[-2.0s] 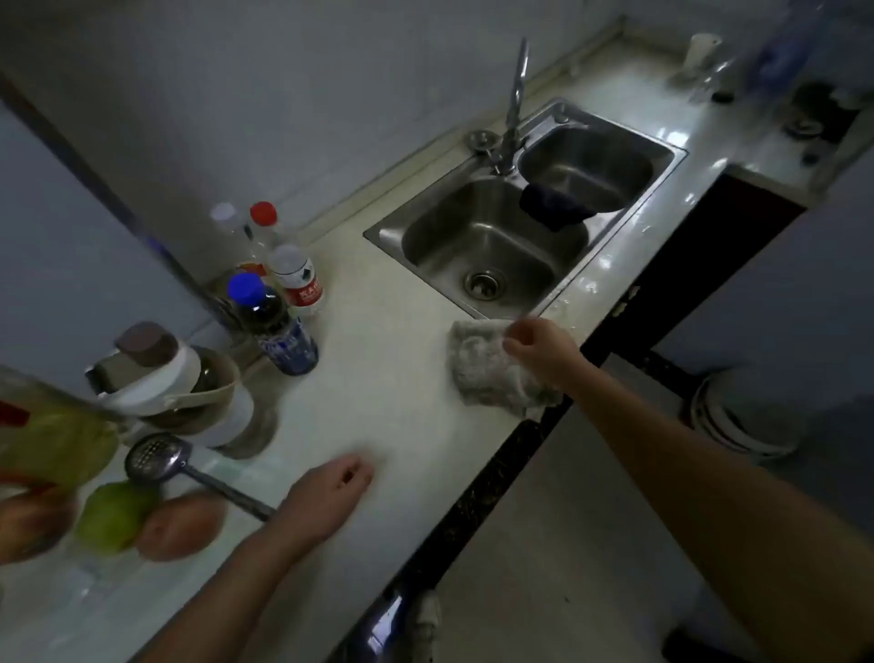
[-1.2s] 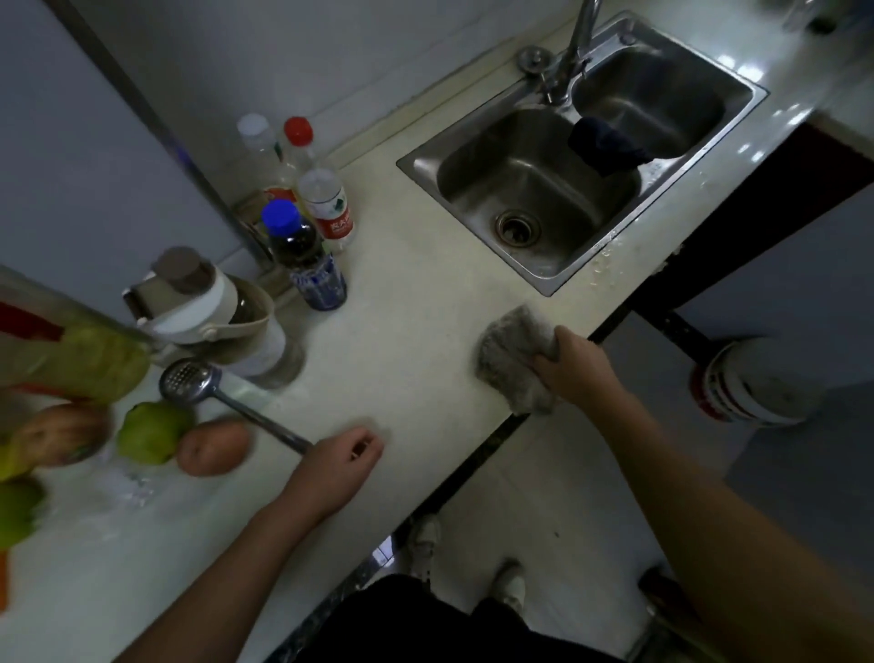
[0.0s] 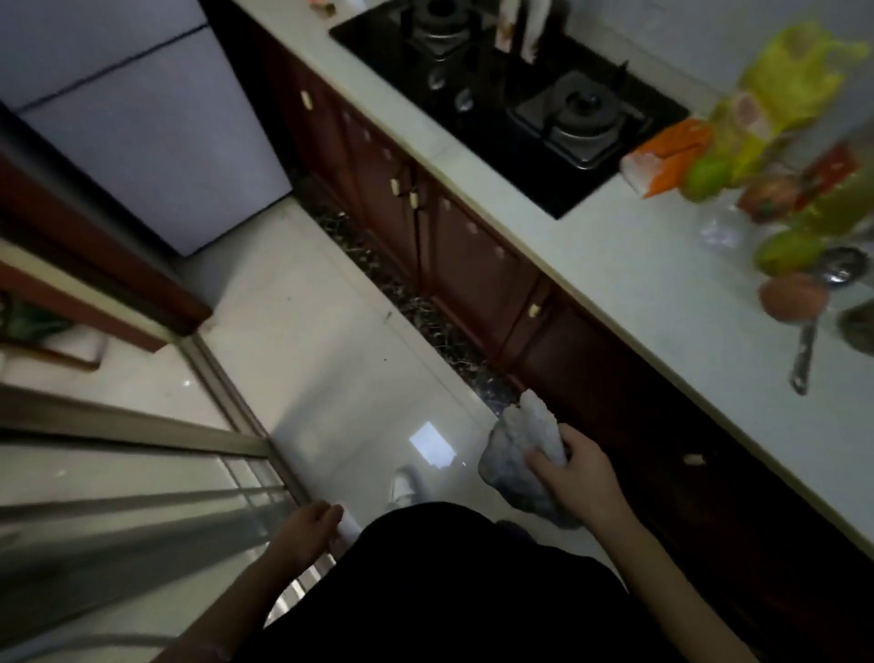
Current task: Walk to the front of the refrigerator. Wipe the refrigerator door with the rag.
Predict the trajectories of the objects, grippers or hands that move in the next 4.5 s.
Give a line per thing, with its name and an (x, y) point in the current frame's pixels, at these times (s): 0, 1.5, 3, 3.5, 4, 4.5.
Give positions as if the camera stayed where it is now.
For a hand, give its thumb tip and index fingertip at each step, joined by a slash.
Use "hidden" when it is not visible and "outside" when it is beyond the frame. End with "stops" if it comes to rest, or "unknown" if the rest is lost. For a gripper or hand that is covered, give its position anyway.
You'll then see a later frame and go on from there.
gray rag: (523, 459) (170, 132) outside outside outside outside
left hand: (335, 513)/(333, 538) (109, 274)/(121, 280) outside outside outside outside
right hand: (530, 454)/(533, 447) (168, 129)/(188, 131) outside outside outside outside

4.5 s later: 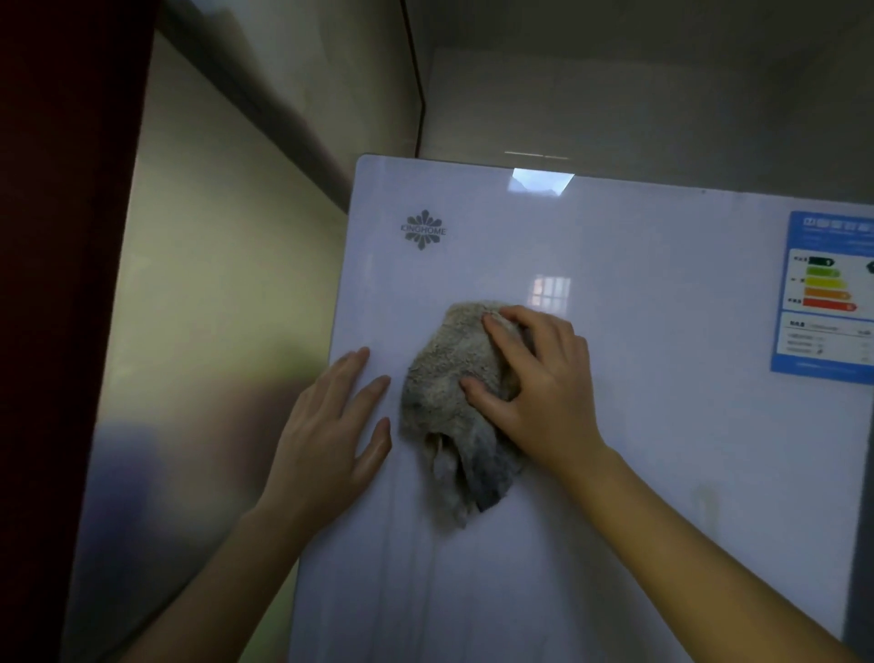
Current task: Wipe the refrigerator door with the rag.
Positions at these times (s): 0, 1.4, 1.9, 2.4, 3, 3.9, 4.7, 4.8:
gray rag: (466, 405) (486, 453) (554, 464) (494, 392) (508, 477) (642, 449) (704, 568) (726, 525)
left hand: (382, 420)/(377, 379) (381, 431)/(375, 387) (379, 451)/(368, 407) (376, 452)/(365, 408) (379, 453)/(368, 406) (483, 437)/(466, 386) (545, 474)/(533, 425) (545, 474)/(534, 424)
right hand: (469, 373)/(495, 318) (471, 454)/(488, 396) (546, 452)/(564, 402) (486, 383)/(501, 335) (495, 468)/(494, 418) (634, 436)/(647, 386) (683, 556)/(677, 495) (713, 514)/(720, 457)

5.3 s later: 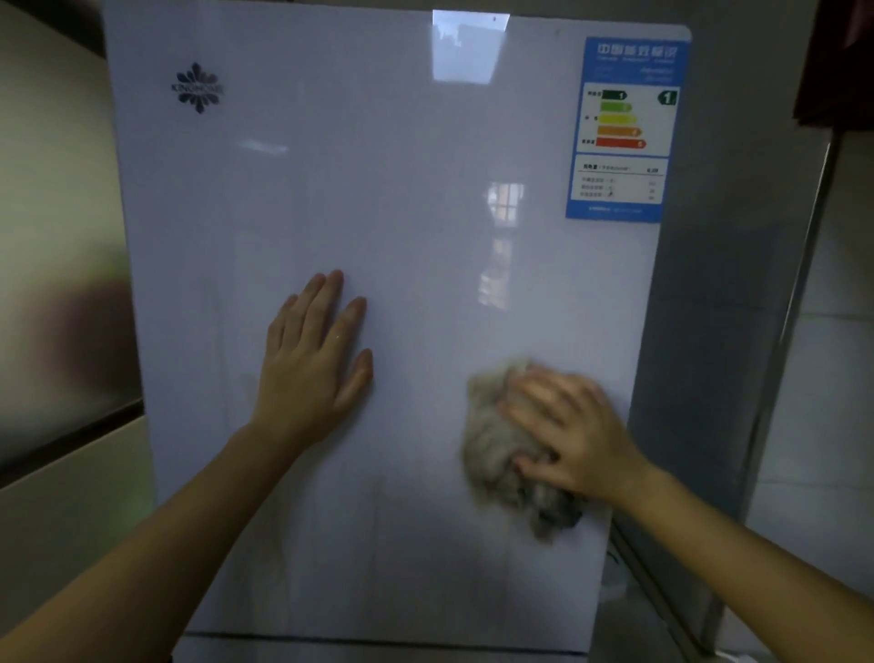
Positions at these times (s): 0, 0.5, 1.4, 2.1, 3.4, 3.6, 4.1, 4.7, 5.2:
gray rag: (523, 443) (543, 437) (543, 399) (479, 341) (339, 454) (307, 357) (275, 377) (291, 363) (302, 407)
left hand: (363, 346)/(350, 296) (362, 346)/(351, 298) (363, 348)/(351, 297) (356, 343)/(351, 295) (190, 427)/(175, 383) (196, 429)/(176, 383) (190, 435)/(178, 384) stops
right hand: (511, 440)/(507, 388) (530, 426)/(542, 377) (535, 374)/(533, 353) (459, 329)/(474, 290) (312, 457)/(303, 429) (283, 356)/(283, 320) (253, 375)/(243, 336) (270, 356)/(266, 316) (282, 401)/(276, 365)

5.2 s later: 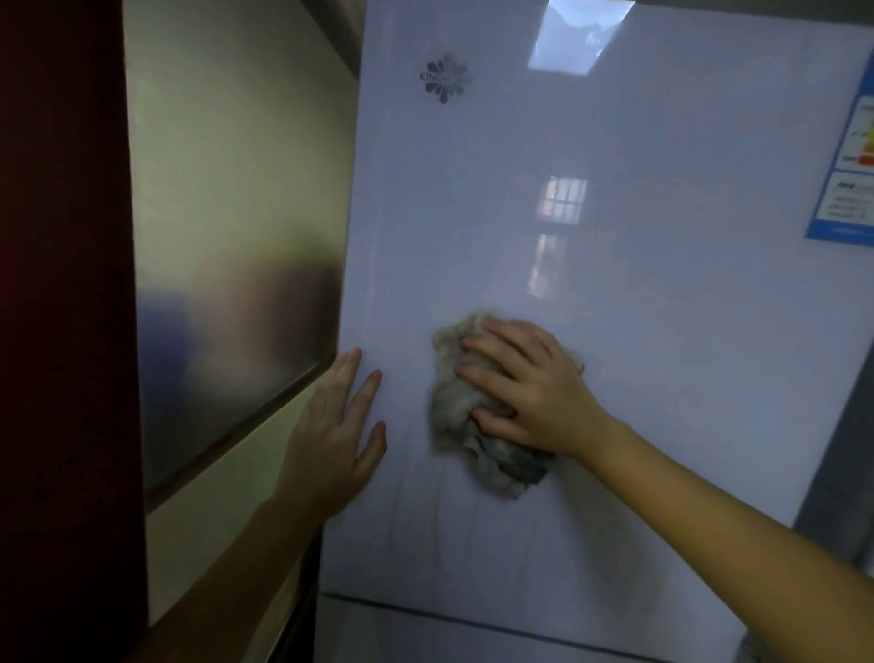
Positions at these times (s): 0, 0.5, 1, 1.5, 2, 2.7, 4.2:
gray rag: (493, 401) (517, 438) (490, 431) (473, 378) (605, 241) (604, 465) (562, 507)
left hand: (381, 421)/(368, 371) (384, 419)/(370, 369) (384, 420)/(371, 370) (383, 403)/(368, 357) (447, 353)/(439, 300) (458, 389)/(444, 342) (407, 479)/(398, 433)
right hand: (473, 393)/(468, 356) (499, 429)/(494, 390) (469, 426)/(460, 391) (452, 374)/(445, 335) (604, 225)/(624, 182) (586, 457)/(581, 420) (541, 500)/(540, 459)

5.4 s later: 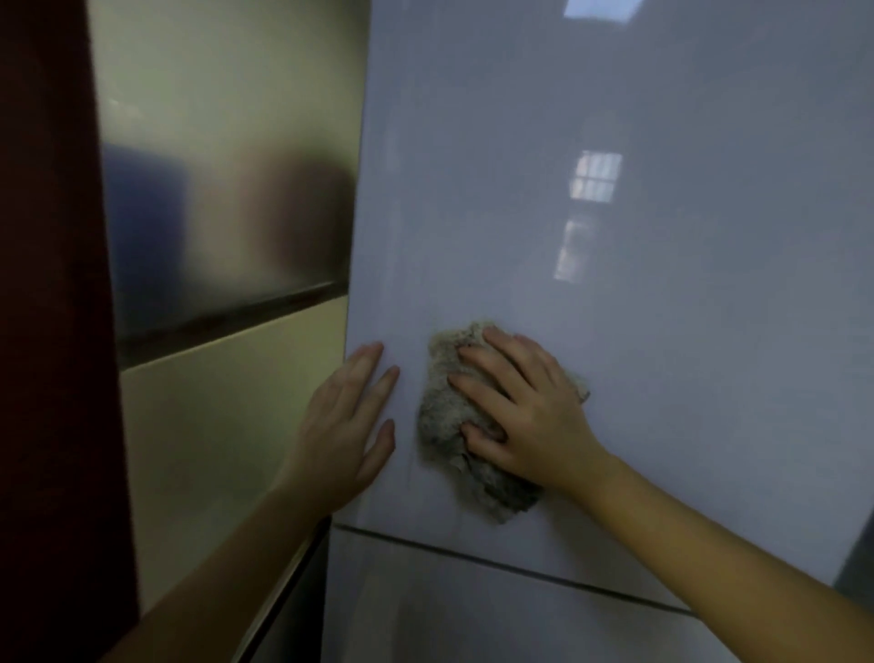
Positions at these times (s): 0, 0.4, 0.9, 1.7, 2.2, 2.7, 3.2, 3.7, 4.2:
gray rag: (482, 417) (483, 378) (466, 394) (476, 456) (469, 479) (451, 512) (450, 514) (479, 506) (537, 561)
left hand: (390, 413)/(387, 363) (388, 417)/(385, 366) (386, 420)/(380, 370) (386, 434)/(377, 385) (385, 483)/(374, 433) (385, 484)/(375, 435) (389, 488)/(373, 437) (393, 493)/(376, 439) (439, 519)/(427, 465)
right hand: (465, 411)/(462, 370) (465, 367)/(474, 326) (451, 386)/(456, 341) (460, 447)/(463, 402) (448, 478)/(453, 431) (424, 511)/(421, 468) (433, 514)/(436, 469) (461, 505)/(469, 461) (523, 551)/(533, 508)

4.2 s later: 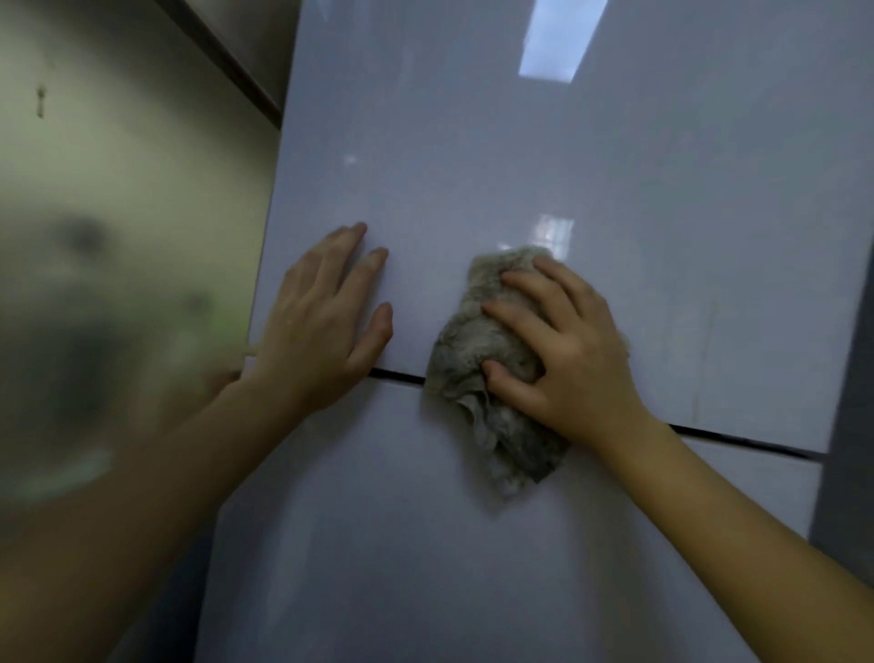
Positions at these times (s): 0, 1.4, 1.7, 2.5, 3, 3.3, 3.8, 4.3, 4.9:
gray rag: (505, 366) (612, 413) (640, 365) (589, 418) (529, 364) (504, 424) (399, 379) (372, 427) (407, 348)
left hand: (384, 300)/(373, 254) (474, 367)/(461, 316) (478, 363)/(464, 313) (465, 382)/(456, 322) (352, 388)/(346, 337) (330, 398)/(331, 346) (302, 391)/(303, 343) (295, 368)/(292, 323) (302, 364)/(297, 317)
right hand: (488, 351)/(499, 299) (587, 411)/(621, 353) (616, 356)/(643, 312) (563, 415)/(584, 357) (500, 366)/(526, 309) (481, 425)/(488, 360) (377, 386)/(384, 320) (346, 440)/(345, 371) (384, 353)/(391, 288)

